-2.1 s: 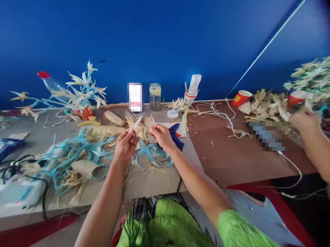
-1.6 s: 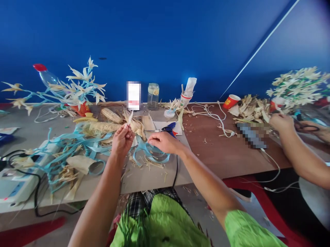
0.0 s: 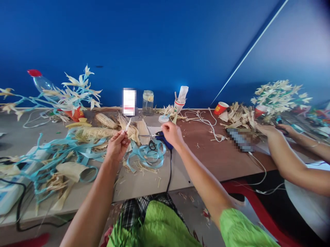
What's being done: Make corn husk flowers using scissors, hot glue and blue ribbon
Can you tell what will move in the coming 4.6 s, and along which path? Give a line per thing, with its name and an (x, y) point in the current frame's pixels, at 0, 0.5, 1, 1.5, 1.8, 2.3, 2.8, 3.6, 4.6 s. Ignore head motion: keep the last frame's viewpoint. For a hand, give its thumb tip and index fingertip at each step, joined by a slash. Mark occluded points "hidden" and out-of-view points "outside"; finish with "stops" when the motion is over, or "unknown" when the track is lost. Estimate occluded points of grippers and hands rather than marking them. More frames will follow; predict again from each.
small pointed corn husk petal: (128, 126) (128, 127) (128, 129) (124, 129) (125, 129) (126, 130) (123, 132) (128, 136) hidden
long pale corn husk strip: (173, 129) (172, 130) (173, 120) (176, 106) (179, 106) (187, 99) (159, 103) (136, 151) (145, 159)
white paper sheet: (156, 130) (156, 130) (159, 127) (163, 121) (165, 121) (162, 115) (151, 122) stops
left hand: (127, 132)/(125, 133) (127, 133)/(125, 134) (127, 132)/(126, 137) (127, 132)/(125, 137) (127, 132)/(126, 136) (127, 132)/(125, 137) (125, 132)/(125, 135) (129, 134)/(129, 139) (128, 139)/(125, 135)
right hand: (163, 126)/(162, 128) (173, 125)/(174, 124) (174, 113)/(173, 115) (181, 107)/(180, 109) (180, 105)/(180, 107) (188, 98)/(186, 98) (161, 98)/(161, 102) (133, 134)/(134, 135) (137, 137)/(136, 137)

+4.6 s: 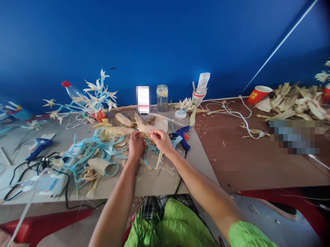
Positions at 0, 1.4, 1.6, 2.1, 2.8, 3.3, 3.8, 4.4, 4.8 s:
small pointed corn husk petal: hidden hidden hidden (138, 133) hidden hidden (147, 135) (148, 136) (148, 138)
long pale corn husk strip: (160, 158) (161, 160) (161, 159) (162, 157) (169, 148) (168, 151) (164, 158) (167, 158) (164, 159)
left hand: (143, 137)/(141, 133) (139, 138)/(139, 137) (140, 137)/(139, 138) (140, 132)/(140, 136) (159, 158)/(160, 159) (151, 139)/(150, 140) (145, 134)/(144, 138) (150, 138)/(147, 138) (149, 137)/(145, 137)
right hand: (152, 136)/(150, 136) (152, 135)/(151, 135) (152, 135)/(150, 135) (154, 132)/(153, 132) (165, 122)/(164, 124) (162, 125)/(160, 125) (152, 133)/(150, 132) (148, 138)/(150, 140) (151, 139)/(154, 141)

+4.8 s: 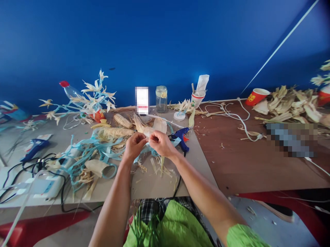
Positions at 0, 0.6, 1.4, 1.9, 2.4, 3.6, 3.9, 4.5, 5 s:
small pointed corn husk petal: (147, 139) (139, 132) hidden hidden hidden (140, 134) (139, 134) hidden hidden
long pale corn husk strip: (162, 161) (162, 157) hidden hidden hidden (168, 152) (167, 153) (170, 150) (158, 149)
left hand: (148, 139)/(144, 139) (139, 133)/(141, 130) (149, 138)/(152, 133) (139, 134)/(142, 128) (144, 136)/(147, 129) (142, 133)/(142, 133) (140, 132)/(142, 135) (144, 130)/(145, 130) (147, 132)/(149, 135)
right hand: (150, 141)/(153, 143) (154, 131)/(154, 135) (164, 127)/(162, 130) (159, 129)/(156, 130) (154, 134)/(153, 135) (165, 124)/(164, 130) (159, 128)/(160, 133) (165, 125)/(162, 129) (164, 127)/(161, 128)

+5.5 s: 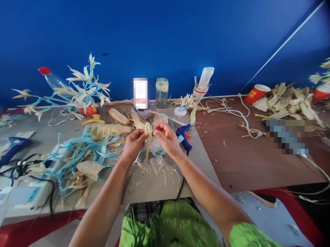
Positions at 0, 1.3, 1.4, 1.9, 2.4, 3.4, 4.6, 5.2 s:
small pointed corn husk petal: (146, 134) (147, 135) (147, 135) (146, 135) (142, 135) (139, 132) (144, 135) (145, 137)
long pale corn husk strip: (148, 140) (150, 141) (150, 142) (150, 142) (153, 139) (151, 133) (149, 138) (148, 138)
left hand: (149, 133)/(148, 135) (151, 137)/(148, 139) (151, 137)/(148, 139) (150, 138)/(149, 141) (141, 137)/(138, 139) (141, 132)/(138, 136) (146, 133)/(144, 137) (145, 133)/(141, 142)
right hand: (153, 132)/(154, 126) (151, 133)/(154, 137) (151, 134)/(153, 137) (149, 137)/(152, 141) (158, 127)/(160, 132) (157, 130)/(157, 130) (149, 138)/(146, 140) (149, 139)/(146, 141)

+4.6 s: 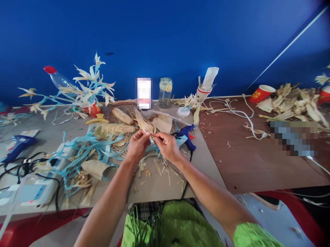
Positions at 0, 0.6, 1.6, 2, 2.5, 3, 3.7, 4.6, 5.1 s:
left hand: (151, 134)/(149, 137) (151, 133)/(146, 142) (149, 134)/(148, 134) (150, 134)/(148, 133) (148, 132)/(148, 133) (148, 133)/(145, 138) (145, 130)/(143, 139) (150, 132)/(147, 133) (148, 131)/(146, 139)

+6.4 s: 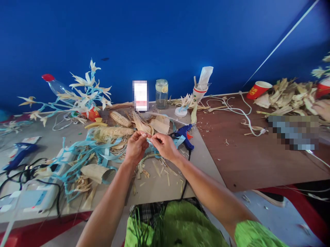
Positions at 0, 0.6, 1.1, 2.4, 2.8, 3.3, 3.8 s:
left hand: (148, 134)/(144, 135) (145, 133)/(141, 135) (150, 135)/(145, 138) (152, 138)/(149, 136) (152, 137)/(149, 136) (149, 134)/(151, 140) (151, 135)/(149, 140)
right hand: (151, 139)/(152, 145) (149, 142)/(148, 145) (151, 142)/(149, 144) (153, 138)/(148, 137) (153, 138)/(149, 138) (156, 135)/(152, 136) (155, 136)/(151, 137)

